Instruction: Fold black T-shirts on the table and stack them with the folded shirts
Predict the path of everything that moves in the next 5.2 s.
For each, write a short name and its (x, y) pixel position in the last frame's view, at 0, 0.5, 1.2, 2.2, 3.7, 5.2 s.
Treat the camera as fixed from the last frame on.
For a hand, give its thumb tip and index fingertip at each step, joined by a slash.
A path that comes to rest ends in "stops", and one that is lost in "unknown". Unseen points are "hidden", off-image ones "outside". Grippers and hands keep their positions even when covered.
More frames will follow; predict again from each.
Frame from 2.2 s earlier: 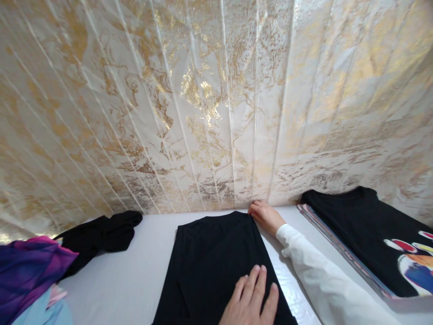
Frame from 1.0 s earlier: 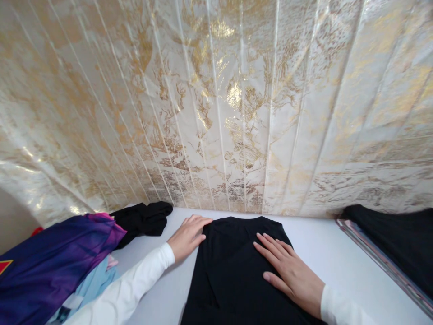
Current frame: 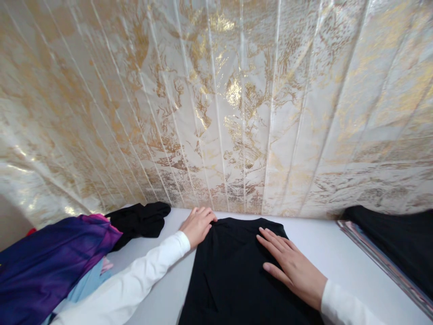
left hand: (213, 228)/(218, 227) (238, 259)/(235, 230) (208, 221)/(209, 222) (210, 219)/(206, 217) (211, 220)/(211, 224) (247, 258)/(237, 229)
right hand: (264, 265)/(256, 238) (252, 252)/(248, 231) stops

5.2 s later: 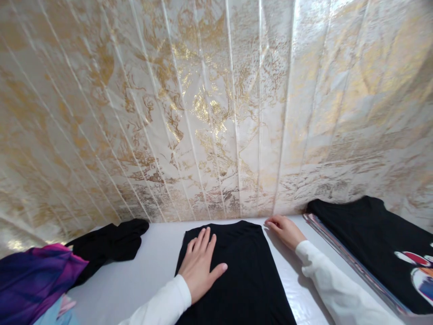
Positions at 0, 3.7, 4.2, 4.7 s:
plain black T-shirt: (229, 274) (239, 298) stops
left hand: (227, 265)/(217, 237) (203, 245)/(197, 244) (205, 237)/(201, 239) (202, 239)/(202, 239)

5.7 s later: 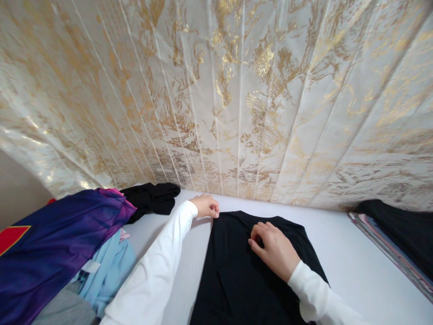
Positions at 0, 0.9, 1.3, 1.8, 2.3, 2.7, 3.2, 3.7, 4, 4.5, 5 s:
plain black T-shirt: (257, 271) (256, 271) (255, 270) (258, 268) (259, 268) (264, 267) (262, 263) (262, 270) (263, 269) (257, 270) (259, 281)
left hand: (216, 216)/(216, 216) (220, 214)/(215, 214) (221, 214)/(221, 212) (231, 212)/(234, 214) (233, 209)/(239, 207) (243, 255)/(238, 253) (247, 290)/(252, 255) (245, 306)/(240, 256) (248, 304)/(223, 247) (245, 278)/(227, 234) (233, 237)/(226, 216)
right hand: (253, 238)/(255, 244) (254, 237)/(258, 245) (274, 222)/(268, 221) (278, 219)/(279, 219) (282, 215)/(282, 214) (292, 221)/(289, 219) (287, 230)/(280, 216) (270, 254)/(270, 228) (242, 229)/(244, 230) (246, 233)/(243, 230) (285, 285)/(280, 249)

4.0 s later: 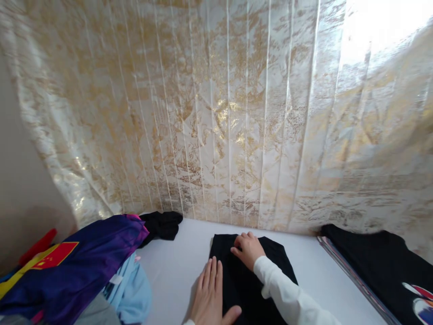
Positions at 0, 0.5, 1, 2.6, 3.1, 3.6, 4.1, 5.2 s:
plain black T-shirt: (250, 282) (246, 283) (249, 295) outside (249, 285) (247, 284) (245, 286) (241, 283)
left hand: (239, 309)/(220, 265) (236, 287)/(223, 254) (228, 257)/(222, 239) outside (221, 245)/(217, 242) (205, 273)/(214, 257) (202, 277)/(211, 264) (205, 291)/(196, 279)
right hand: (234, 249)/(236, 250) (238, 254)/(235, 251) (268, 295)/(265, 266) unknown

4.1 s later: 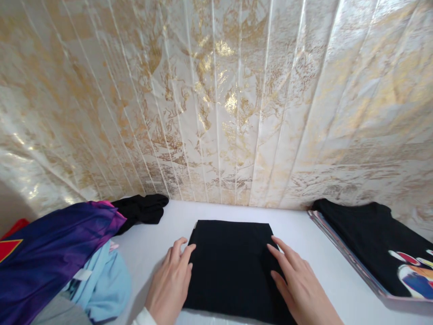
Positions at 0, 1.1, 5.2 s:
left hand: (186, 261)/(197, 247) (190, 275)/(181, 262) unknown
right hand: (272, 270)/(266, 248) (238, 251)/(244, 231) (200, 234)/(202, 235)

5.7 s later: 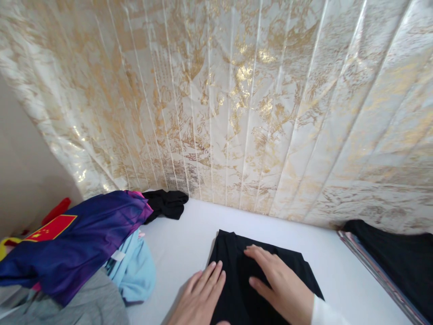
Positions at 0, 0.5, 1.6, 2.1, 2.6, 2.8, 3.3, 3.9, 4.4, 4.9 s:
left hand: (223, 311)/(228, 272) (245, 279)/(239, 246) (246, 236)/(247, 238) (244, 231)/(246, 234) (245, 296)/(246, 258) (253, 301)/(253, 261) (295, 316)/(301, 291) (311, 300)/(301, 261) (292, 282)/(289, 253) (309, 306)/(297, 262)

